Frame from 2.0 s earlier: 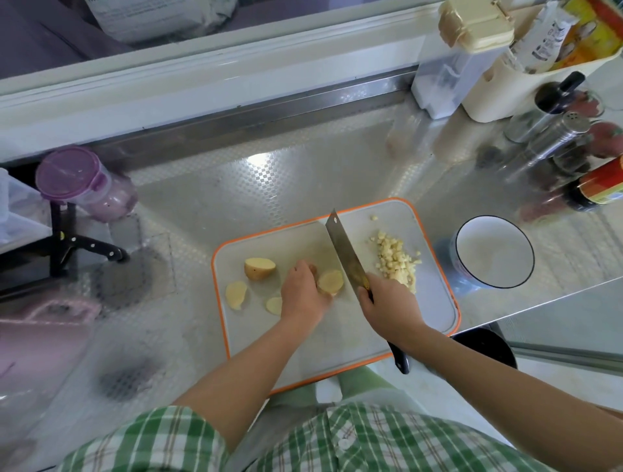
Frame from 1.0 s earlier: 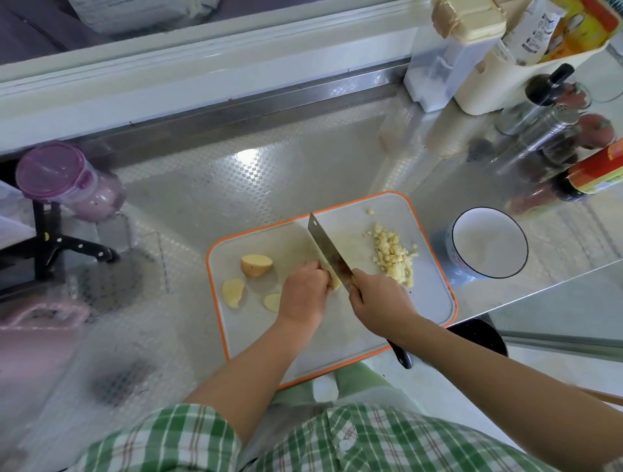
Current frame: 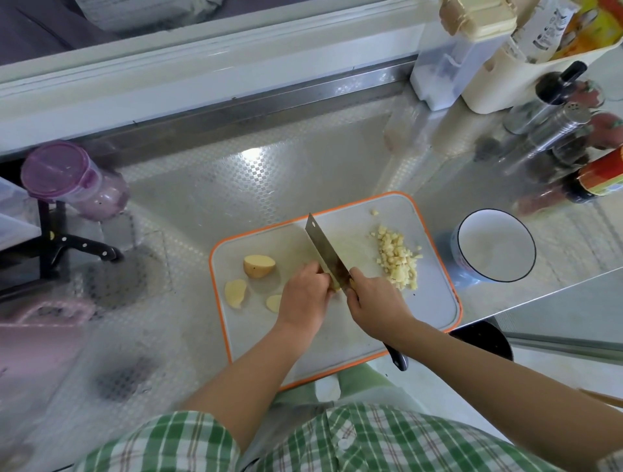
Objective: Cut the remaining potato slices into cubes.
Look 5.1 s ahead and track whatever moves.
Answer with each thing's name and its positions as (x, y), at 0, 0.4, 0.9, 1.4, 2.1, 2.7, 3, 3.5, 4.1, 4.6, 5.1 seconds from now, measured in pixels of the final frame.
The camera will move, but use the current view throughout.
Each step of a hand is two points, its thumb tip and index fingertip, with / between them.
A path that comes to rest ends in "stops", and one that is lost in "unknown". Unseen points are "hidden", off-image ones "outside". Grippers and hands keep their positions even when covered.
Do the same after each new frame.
cleaver with black handle: (341, 273) (342, 264) (336, 274) (339, 263) (331, 271) (328, 275) (325, 274) (335, 269) (373, 264) (366, 272) (365, 272)
stack of potato slices: (333, 285) (331, 283) (330, 286) (329, 282) (327, 286) (334, 274) (334, 274) (320, 287) hidden hidden hidden
left hand: (328, 293)/(329, 289) (326, 295)/(321, 284) (321, 292)/(321, 290) (323, 293)/(318, 289) (317, 286)/(317, 290) (316, 285)/(314, 288) (315, 283)/(316, 286) (308, 293)/(310, 292) (286, 298)/(281, 285) (279, 305)/(275, 288) (252, 299)/(247, 287)
right hand: (350, 286)/(355, 287) (350, 276)/(355, 279) (346, 287)/(351, 289) (348, 276)/(353, 278) (340, 286)/(343, 285) (337, 286)/(341, 286) (336, 286)/(339, 283) (338, 277)/(345, 283) (375, 271)/(382, 269) (369, 279)/(376, 285) (365, 276)/(370, 283)

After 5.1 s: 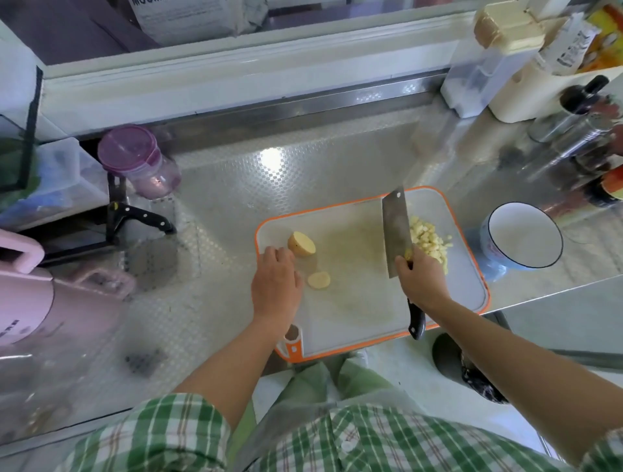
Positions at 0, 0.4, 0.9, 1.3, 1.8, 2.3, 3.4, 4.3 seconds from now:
cleaver with black handle: (399, 253) (383, 253) (400, 253) (393, 257) (388, 258) (374, 263) (385, 265) (390, 264)
irregular potato slice: (288, 266) (296, 265) (353, 272) (350, 274) (354, 274) (351, 276) (357, 277) (364, 277)
small round potato slice: (318, 280) (318, 280) (318, 280) (318, 280) (362, 277) (356, 281) hidden hidden
left hand: (294, 271)/(290, 260) (296, 270)/(293, 260) (341, 278)/(348, 266) (343, 277)/(347, 264) (357, 274)/(349, 266) (342, 264)/(337, 262) (347, 277)/(351, 264) (357, 284)/(362, 266)
right hand: (399, 256)/(404, 264) (385, 260)/(394, 271) (403, 262)/(410, 270) (397, 265)/(398, 266) (390, 266)/(394, 272) (376, 272)/(380, 278) (390, 274)/(399, 280) (398, 275)/(415, 282)

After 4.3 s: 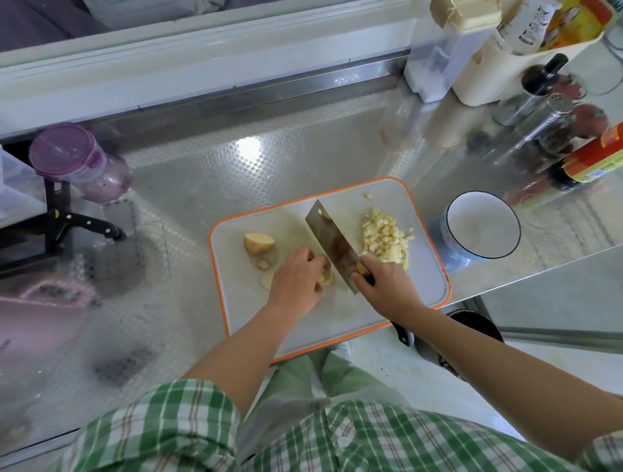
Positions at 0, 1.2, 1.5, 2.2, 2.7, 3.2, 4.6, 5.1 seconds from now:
cleaver with black handle: (347, 262) (351, 256) (355, 257) (339, 254) (343, 255) (360, 255) (341, 274) (338, 270)
irregular potato slice: (324, 275) (323, 275) (325, 278) (292, 283) (299, 284) (322, 278) (321, 282) (321, 284)
left hand: (317, 283)/(322, 264) (325, 276)/(319, 259) (325, 280)/(317, 264) (291, 286)/(288, 268) (299, 293)/(295, 277) (323, 288)/(320, 253) (317, 280)/(312, 278) (317, 275)/(311, 283)
right hand: (356, 273)/(371, 280) (357, 266)/(372, 274) (361, 266)/(373, 272) (348, 263)/(364, 271) (352, 264)/(370, 273) (367, 265)/(386, 273) (352, 284)/(360, 290) (349, 282)/(358, 288)

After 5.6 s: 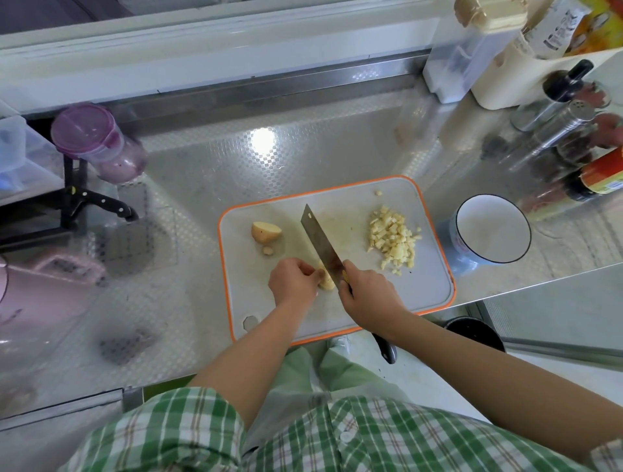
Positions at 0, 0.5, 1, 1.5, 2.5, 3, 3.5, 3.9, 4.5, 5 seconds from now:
cleaver with black handle: (335, 268) (330, 268) (331, 262) (326, 267) (364, 242) (353, 253) (356, 254) (358, 252) (351, 250) (347, 254)
irregular potato slice: (325, 279) (324, 280) (324, 278) (322, 282) (329, 281) (326, 273) (329, 274) (331, 268) (325, 267) (326, 267)
left hand: (323, 268)/(316, 276) (323, 270)/(318, 277) (318, 270)/(316, 277) (320, 271)/(320, 278) (310, 279)/(333, 269) (317, 285)/(318, 263) (308, 291)/(317, 274) (312, 283)/(319, 265) (323, 277)/(312, 260) (323, 278)/(315, 265)
right hand: (345, 280)/(349, 281) (339, 282)/(342, 281) (340, 271)/(343, 274) (334, 279)/(336, 279) (368, 252)/(378, 263) (359, 265)/(371, 273) (363, 266)/(374, 275) (364, 262)/(376, 271) (357, 260)/(363, 268) (353, 265)/(362, 275)

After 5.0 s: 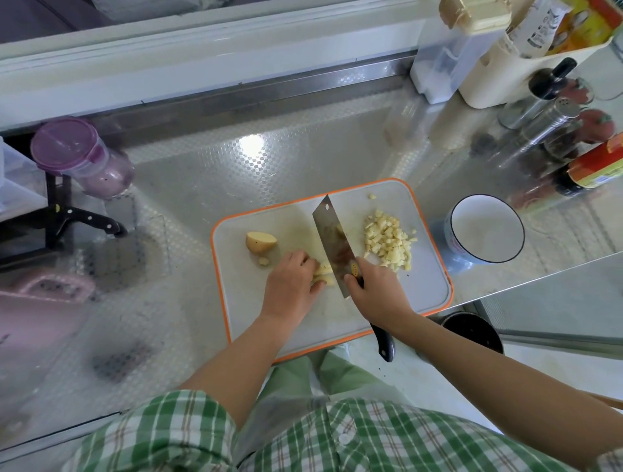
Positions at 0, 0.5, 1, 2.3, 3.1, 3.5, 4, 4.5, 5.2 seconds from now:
cleaver with black handle: (344, 262) (342, 260) (340, 263) (329, 263) (329, 261) (327, 264) (330, 254) (323, 264) (325, 259)
left hand: (321, 286)/(312, 273) (319, 286)/(314, 273) (322, 278)/(318, 275) (321, 276)/(320, 276) (315, 278)/(312, 273) (315, 273)/(316, 275) (312, 272)/(314, 269) (309, 272)/(310, 273) (304, 275)/(302, 270)
right hand: (350, 273)/(360, 282) (349, 270)/(358, 279) (346, 273)/(351, 279) (335, 276)/(339, 278) (334, 271)/(337, 274) (333, 275)/(334, 272) (332, 264)/(337, 268) (328, 277)/(331, 277) (330, 272)/(333, 273)

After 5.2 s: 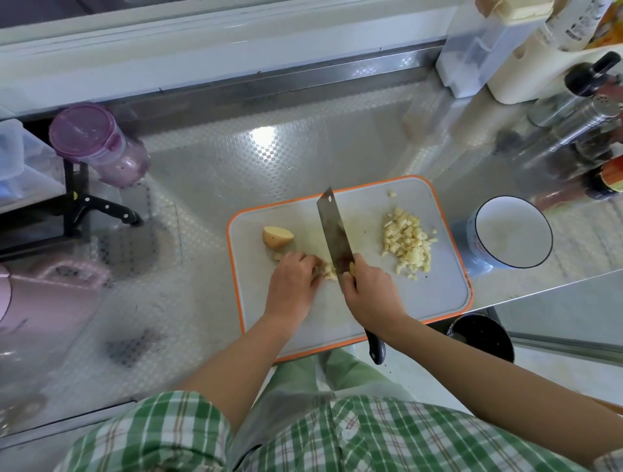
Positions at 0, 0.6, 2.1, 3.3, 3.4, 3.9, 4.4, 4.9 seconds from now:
cleaver with black handle: (343, 258) (329, 265) (358, 261) (340, 261) (339, 266) (388, 248) (386, 262) (405, 252)
potato chunk with skin: (276, 236) (276, 236) (277, 238) (279, 238) (281, 236) (303, 238) (306, 251) (325, 255)
pile of diced potato: (408, 241) (408, 241) (408, 241) (408, 241) (408, 241) (415, 237) (412, 240) (424, 237)
left hand: (320, 273)/(318, 268) (321, 270)/(321, 273) (313, 270)/(311, 268) (290, 244)/(270, 223) (291, 244)/(272, 219) (312, 240)/(302, 234) (315, 249)/(300, 247) (333, 255)/(326, 250)
right hand: (348, 271)/(351, 272) (337, 280)/(340, 275) (360, 270)/(365, 273) (345, 269)/(352, 276) (345, 277)/(353, 282) (391, 256)/(397, 256) (394, 272)/(398, 266) (413, 259)/(418, 257)

